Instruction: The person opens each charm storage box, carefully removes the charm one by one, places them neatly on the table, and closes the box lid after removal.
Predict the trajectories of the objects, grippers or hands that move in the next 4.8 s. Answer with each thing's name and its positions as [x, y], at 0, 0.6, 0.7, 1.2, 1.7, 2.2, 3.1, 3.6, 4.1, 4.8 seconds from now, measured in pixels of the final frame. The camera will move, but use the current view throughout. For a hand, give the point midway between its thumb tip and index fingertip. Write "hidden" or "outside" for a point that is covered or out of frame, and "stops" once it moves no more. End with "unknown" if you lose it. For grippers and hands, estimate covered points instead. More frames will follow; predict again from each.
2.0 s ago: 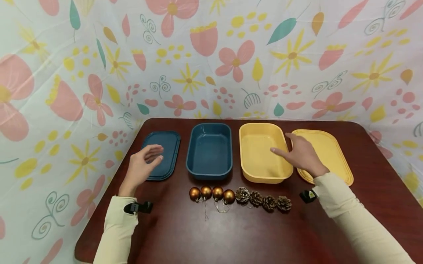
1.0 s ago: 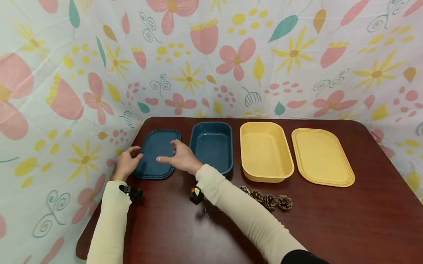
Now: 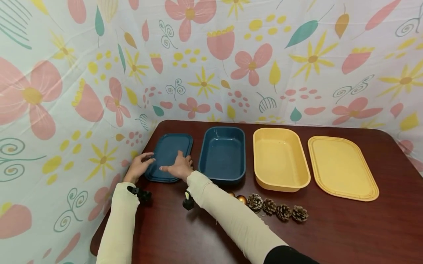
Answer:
dark blue plastic lid: [169, 157] [164, 153] [164, 151] [172, 135] [201, 120] [221, 108] [223, 121] [221, 144] [221, 151] [222, 152]
left hand: [161, 156] [152, 149] [150, 145] [151, 130] [171, 118] [187, 115] [199, 125] [206, 139] [212, 150] [215, 154]
right hand: [177, 158] [175, 147] [176, 145] [192, 134] [223, 122] [252, 115] [253, 124] [246, 141] [243, 151] [244, 156]

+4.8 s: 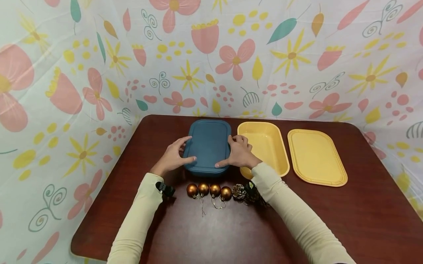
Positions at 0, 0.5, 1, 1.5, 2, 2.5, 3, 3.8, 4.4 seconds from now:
left hand: [201, 147] [200, 149] [200, 152] [203, 146] [228, 137] [284, 145] [321, 145] [322, 156] [319, 158]
right hand: [229, 149] [229, 150] [229, 151] [233, 142] [255, 139] [288, 141] [326, 143] [343, 158] [338, 154]

